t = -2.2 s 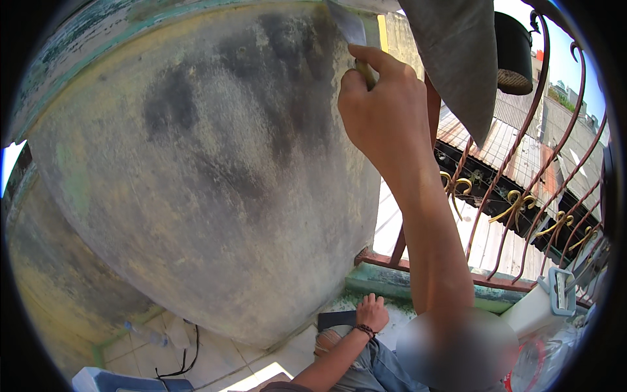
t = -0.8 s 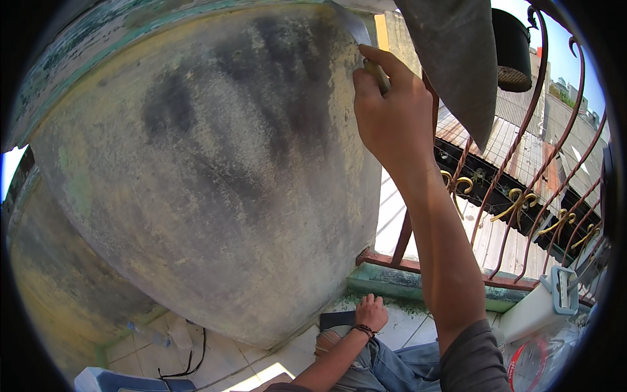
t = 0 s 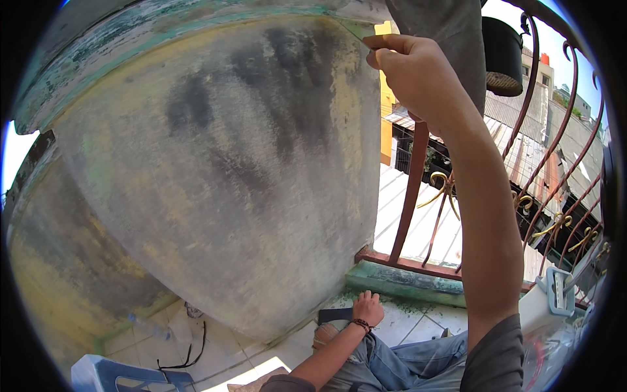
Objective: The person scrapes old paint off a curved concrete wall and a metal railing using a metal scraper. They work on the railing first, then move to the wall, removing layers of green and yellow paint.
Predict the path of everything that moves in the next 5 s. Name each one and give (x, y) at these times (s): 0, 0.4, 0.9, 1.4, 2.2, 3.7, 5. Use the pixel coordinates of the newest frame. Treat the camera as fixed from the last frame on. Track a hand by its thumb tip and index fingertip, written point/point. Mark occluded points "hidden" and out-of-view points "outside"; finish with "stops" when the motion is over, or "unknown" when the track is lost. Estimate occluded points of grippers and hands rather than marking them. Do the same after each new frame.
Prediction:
metal paint scraper with yellowish handle: (366, 44) (356, 46) (373, 31) (367, 24) (348, 25) (341, 29) (319, 31)
right hand: (382, 56)/(374, 46) (385, 61)/(374, 53) (398, 37)/(394, 28) (388, 29)/(386, 21) (372, 27)/(373, 19) (368, 40)/(359, 26) (336, 40)/(339, 26)

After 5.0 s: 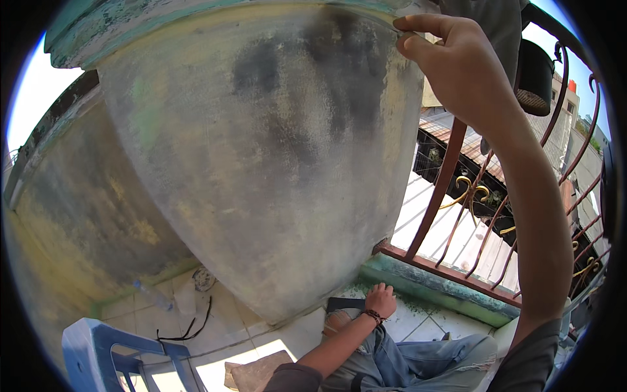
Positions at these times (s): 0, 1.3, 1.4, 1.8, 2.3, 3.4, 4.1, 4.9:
metal paint scraper with yellowish handle: (390, 25) (319, 40) (306, 43) (274, 55) (343, 29) (375, 11) (442, 198) (452, 299)
left hand: (394, 297)/(389, 293) (396, 295)/(391, 290) (396, 294)/(390, 291) (395, 295)/(390, 291) (394, 294)/(389, 292) (396, 293)/(391, 290) (159, 320)/(254, 286) (311, 343)/(316, 342)
right hand: (406, 37)/(404, 25) (342, 66)/(344, 40) (327, 76)/(328, 47) (295, 100)/(294, 62) (372, 51)/(361, 24) (416, 25)/(397, 9) (467, 220)/(459, 205) (456, 308)/(456, 301)

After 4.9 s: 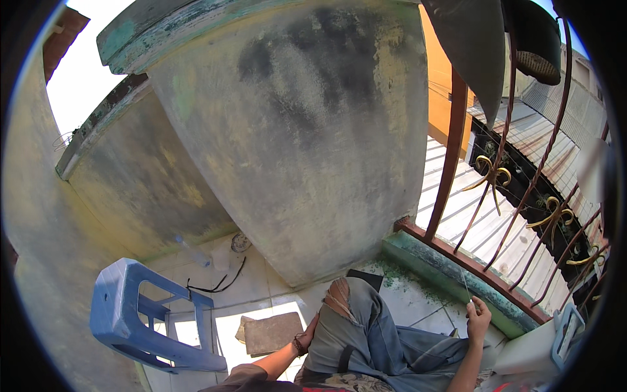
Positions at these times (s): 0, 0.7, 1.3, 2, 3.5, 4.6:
metal paint scraper with yellowish handle: (468, 294) (469, 301) (465, 305) (462, 305) (508, 311) (304, 275)
left hand: (320, 310)/(328, 312) (339, 322)/(325, 314) outside outside/(492, 386) (302, 354)/(287, 334) unknown
right hand: (470, 305)/(473, 298) (470, 313)/(475, 306) (464, 314)/(469, 306) (461, 315)/(466, 308) (493, 319)/(498, 314) (327, 300)/(321, 281)

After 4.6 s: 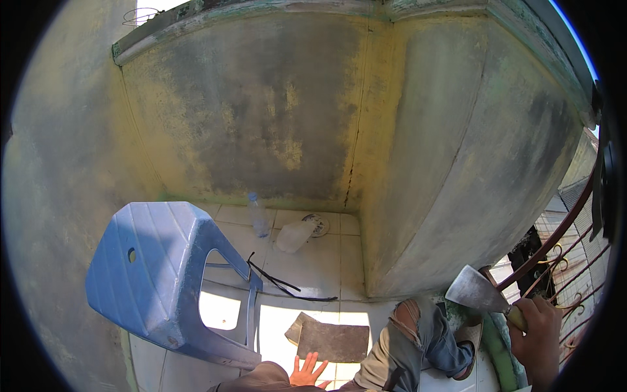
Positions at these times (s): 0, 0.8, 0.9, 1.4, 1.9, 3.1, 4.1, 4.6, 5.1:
metal paint scraper with yellowish handle: (495, 303) (526, 289) (529, 291) (496, 309) (490, 309) (486, 309) (534, 230) (553, 193) (567, 139)
right hand: (516, 324)/(521, 309) (533, 302)/(538, 298) (535, 303)/(540, 302) (505, 312)/(509, 308) (499, 317)/(501, 313) (493, 320)/(496, 313) (540, 246)/(533, 244) (560, 211)/(551, 201) (576, 165)/(562, 144)

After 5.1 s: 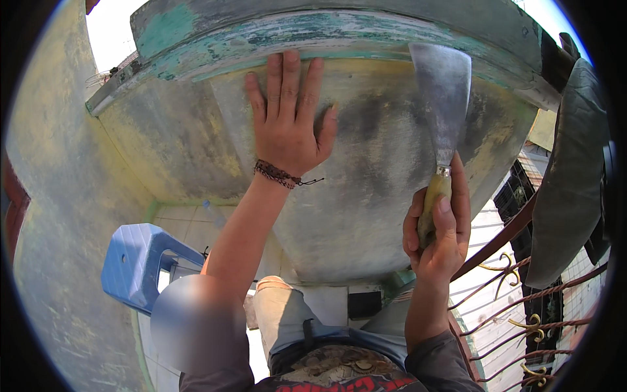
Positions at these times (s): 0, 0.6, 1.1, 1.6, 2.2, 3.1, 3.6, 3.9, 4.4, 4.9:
metal paint scraper with yellowish handle: (444, 149) (447, 140) (449, 140) (386, 152) (347, 145) (361, 149) (362, 145) (356, 145) (355, 133) (354, 143)
left hand: (332, 107)/(315, 59) (327, 112)/(314, 66) (327, 114)/(312, 68) (306, 106)/(288, 69) (290, 104)/(284, 70) (295, 107)/(284, 71) (299, 111)/(289, 77) unknown
right hand: (443, 195)/(444, 153) (457, 189)/(455, 145) (459, 180)/(458, 142) (388, 198)/(399, 156) (343, 187)/(361, 147) (365, 199)/(375, 151) (363, 188)/(376, 145) (353, 185)/(369, 144) (350, 169)/(369, 137) (355, 179)/(367, 141)

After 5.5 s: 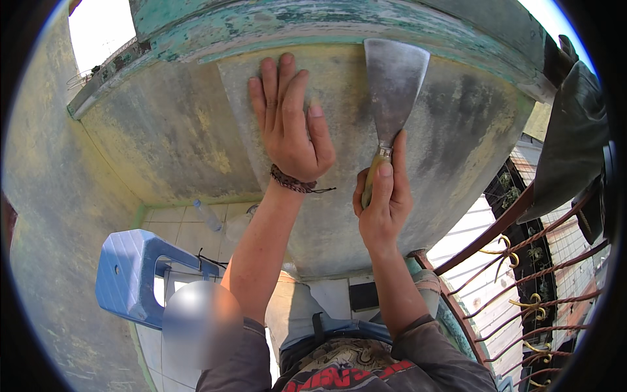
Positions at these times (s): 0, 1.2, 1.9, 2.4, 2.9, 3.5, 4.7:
metal paint scraper with yellowish handle: (387, 132) (419, 146) (396, 134) (411, 138) (411, 137) (426, 139) (421, 131)
right hand: (388, 167)/(398, 131) (422, 177)/(426, 144) (396, 163)/(403, 133) (413, 170)/(418, 136) (412, 166)/(416, 136) (431, 169)/(431, 136) (426, 163)/(428, 130)

